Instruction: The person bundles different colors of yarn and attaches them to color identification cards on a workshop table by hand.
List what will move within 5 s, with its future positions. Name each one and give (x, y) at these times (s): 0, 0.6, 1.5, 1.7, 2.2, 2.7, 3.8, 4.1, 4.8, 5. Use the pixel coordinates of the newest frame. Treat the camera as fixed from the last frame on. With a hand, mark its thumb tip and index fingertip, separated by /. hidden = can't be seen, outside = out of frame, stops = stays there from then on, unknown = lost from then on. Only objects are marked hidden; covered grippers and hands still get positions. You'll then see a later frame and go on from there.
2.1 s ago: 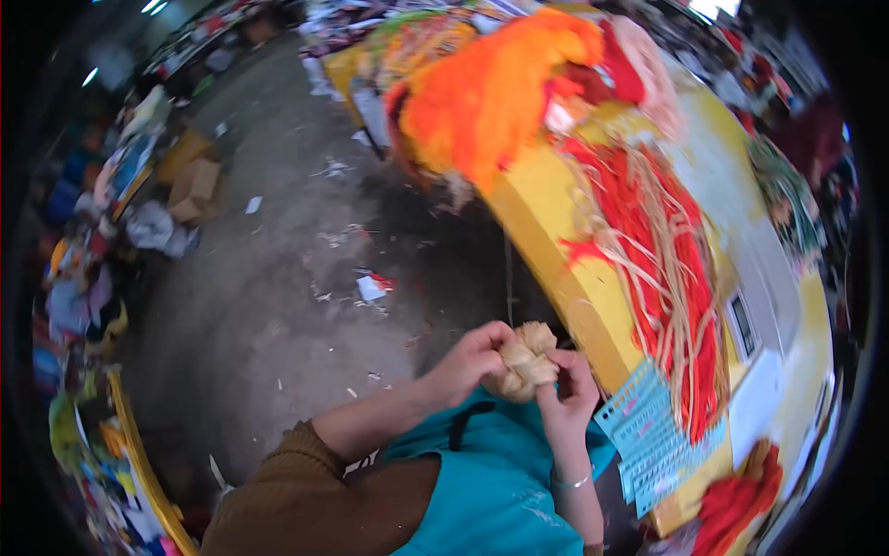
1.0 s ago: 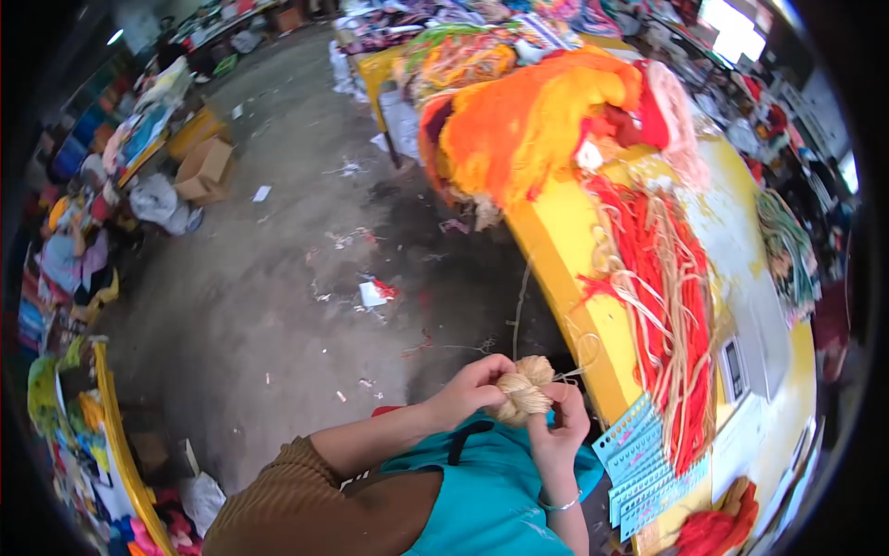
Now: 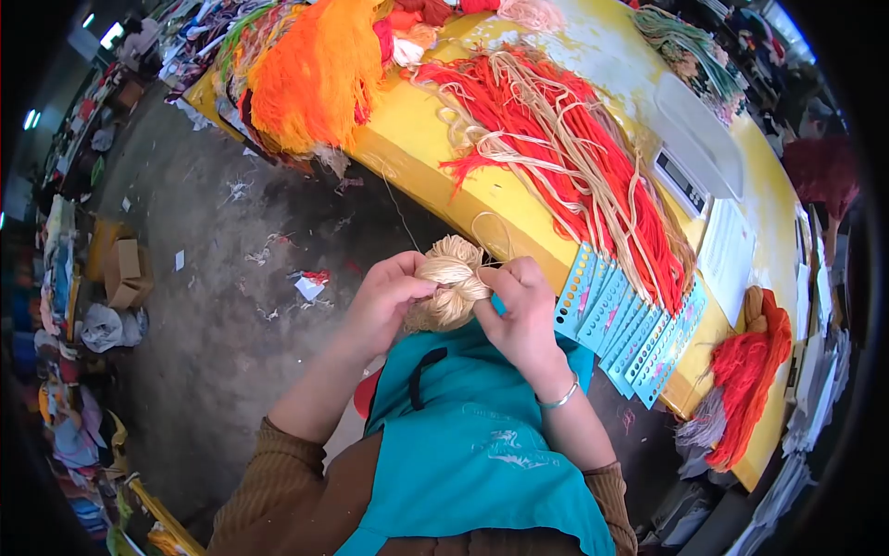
beige yarn skein: (451, 281) (448, 288) (375, 236) (363, 239) (456, 323) (465, 295) (564, 280) stops
left hand: (429, 286)/(436, 275) (443, 306)/(443, 287) (262, 189)/(273, 175) (321, 210)/(330, 197) (454, 336)/(453, 327) (401, 358)/(403, 371) (566, 301)/(576, 287) (570, 294)/(584, 263) (581, 293)/(590, 278) (583, 290)/(592, 281)
right hand: (484, 299)/(480, 277) (475, 299)/(471, 284) (462, 301)/(463, 282) (489, 288)/(480, 297) (476, 339)/(480, 325) (517, 272)/(512, 263) (607, 294)/(597, 292) (607, 293)/(598, 287) (583, 303)/(580, 298) (580, 305)/(578, 300)

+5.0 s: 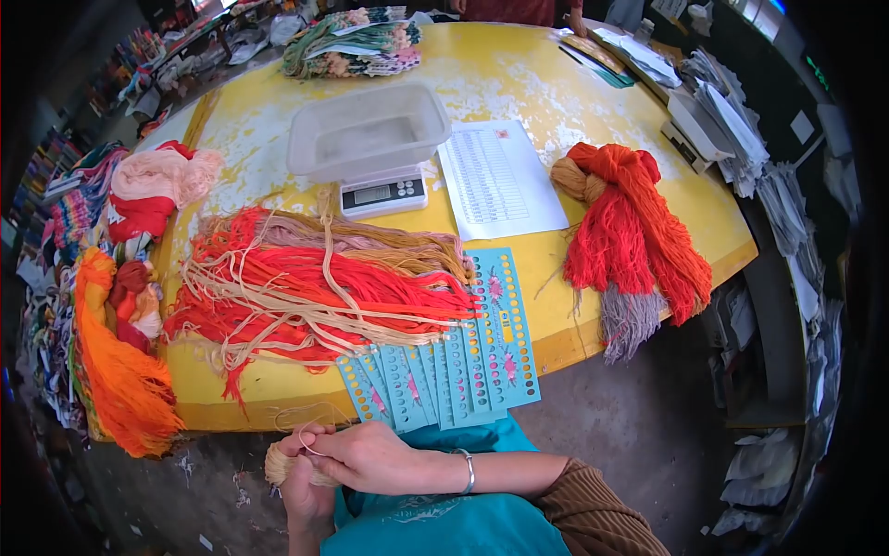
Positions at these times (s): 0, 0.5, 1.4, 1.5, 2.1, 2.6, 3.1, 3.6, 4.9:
left hand: (302, 459)/(309, 440) (231, 448)/(243, 436) (277, 444)/(311, 420) (288, 446)/(317, 420) (316, 450)/(304, 423) (308, 450)/(306, 420) (309, 450)/(303, 416) stops
right hand: (318, 462)/(321, 454) (314, 443)/(310, 455) (312, 452)/(304, 448) (316, 453)/(310, 447) (328, 443)/(329, 441) stops

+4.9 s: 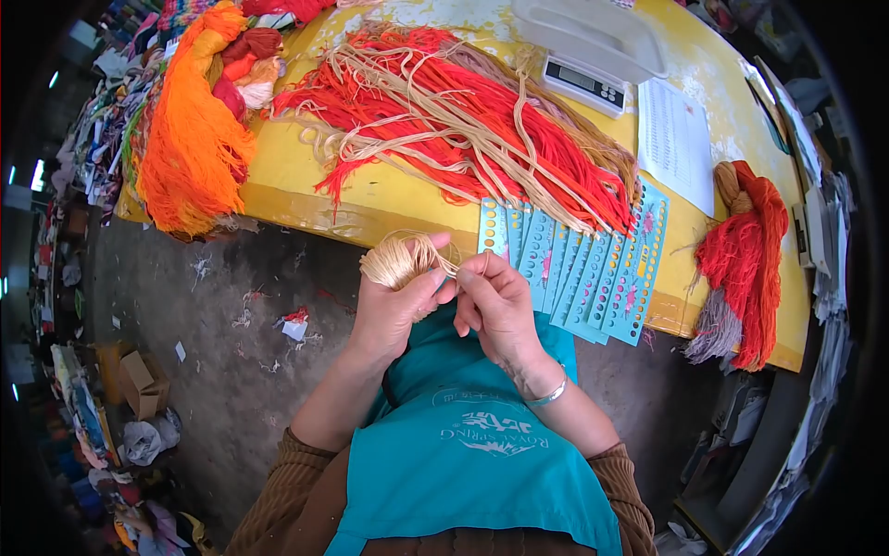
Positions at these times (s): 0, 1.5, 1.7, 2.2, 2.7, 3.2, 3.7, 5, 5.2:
beige yarn skein: (394, 261) (231, 309) (205, 310) (378, 280) (598, 209) (605, 218) (589, 206) (579, 199) (585, 200)
thin bunch of beige yarn strands: (446, 264) (781, 242) (796, 284) (760, 284) (748, 288) (728, 298) (718, 292) stops
left hand: (439, 272)/(440, 237) (140, 293)/(141, 306) (135, 277)/(139, 282) (291, 204)/(343, 145) (660, 254)/(677, 227) (656, 249)/(646, 255) (635, 230)/(629, 239) (615, 235)/(613, 241) (625, 234)/(623, 237)

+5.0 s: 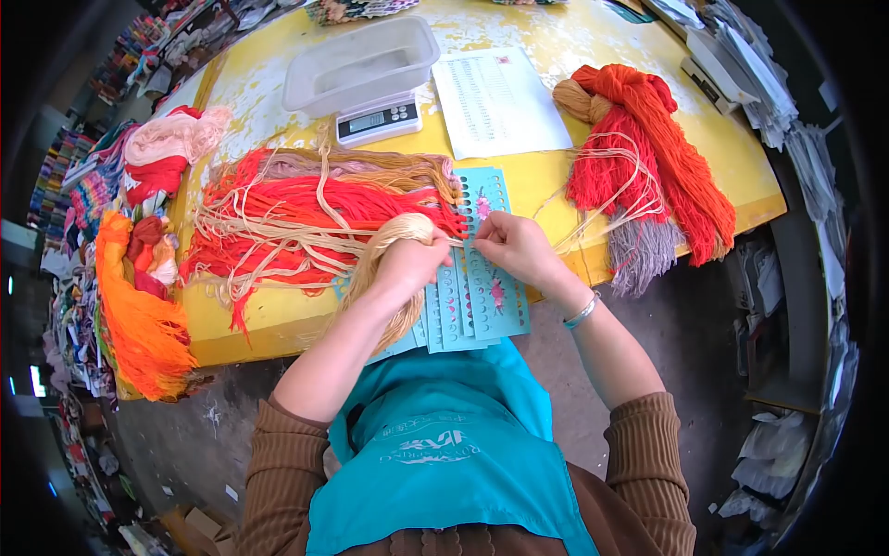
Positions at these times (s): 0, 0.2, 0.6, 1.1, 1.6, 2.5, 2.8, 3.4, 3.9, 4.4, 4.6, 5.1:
beige yarn skein: (393, 236) (392, 237) (398, 234) (414, 241) (421, 238) (223, 301) (174, 327) (258, 438) (208, 405) (283, 411) (273, 390) (254, 403)
thin bunch of beige yarn strands: (594, 222) (590, 222) (590, 222) (590, 223) (588, 220) (316, 231) hidden hidden hidden hidden hidden hidden
left hand: (446, 244)/(450, 248) (449, 239)/(451, 243) (448, 235)/(453, 239) (467, 252)/(472, 254) (481, 242)/(477, 247) (159, 231)/(175, 210) (169, 324)/(158, 280) (229, 425)/(229, 417) (169, 404)/(148, 376) (276, 451)/(286, 423) (285, 410)/(287, 397) (178, 439)/(156, 412)
right hand: (482, 245)/(488, 241) (472, 246)/(484, 239) (479, 247)/(487, 235) (466, 245)/(485, 235) (471, 230)/(477, 224) (468, 253)/(482, 223) (215, 351)/(190, 286) (222, 452)/(209, 447) (247, 401)/(241, 393) (271, 395)/(255, 393) (240, 413)/(242, 379) (289, 380)/(302, 385)

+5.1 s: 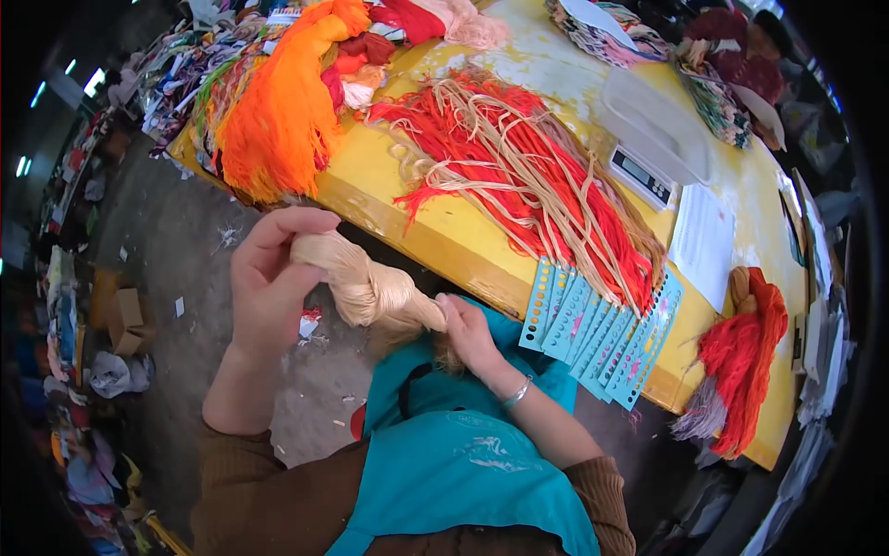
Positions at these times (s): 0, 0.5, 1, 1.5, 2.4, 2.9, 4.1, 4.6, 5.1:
beige yarn skein: (372, 289) (403, 300) (786, 462) (730, 362) (723, 375) (735, 364) stops
small deep-orange yarn skein: hidden hidden hidden hidden hidden hidden (194, 247) (402, 238) (448, 289)
left hand: (316, 272)/(322, 217) (435, 294)/(458, 251) (596, 464)/(610, 458) (637, 458)/(648, 445) (315, 18)/(309, 9) (302, 22)/(296, 12) (171, 258)/(196, 238) (386, 245)/(418, 232) (425, 299)/(435, 295)
right hand: (438, 301)/(434, 312) (435, 384)/(427, 334) unknown

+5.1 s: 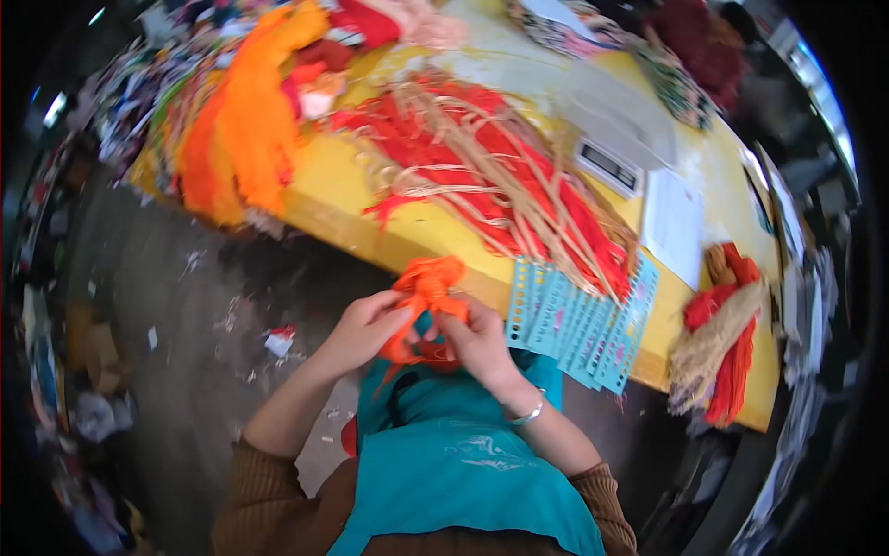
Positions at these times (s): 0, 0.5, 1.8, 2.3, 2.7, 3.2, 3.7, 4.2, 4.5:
small deep-orange yarn skein: (429, 299) (443, 312) (458, 289) (462, 276) (478, 257) (474, 264) (464, 270) (407, 290) (388, 295)
left hand: (408, 313)/(417, 306) (419, 347)/(440, 322) (428, 302)/(439, 297) (441, 301)/(440, 279) (448, 281)/(451, 262) (442, 283)/(448, 265) (421, 278)/(419, 239) (329, 258)/(334, 231) (252, 245)/(249, 226)
right hand: (443, 315)/(434, 317) (432, 350)/(429, 338) (463, 333)/(457, 322) (473, 316)/(477, 302) (485, 287)/(479, 295) (476, 289)/(473, 282) (486, 297)/(470, 302) (437, 331)/(424, 337) (435, 332)/(422, 340)

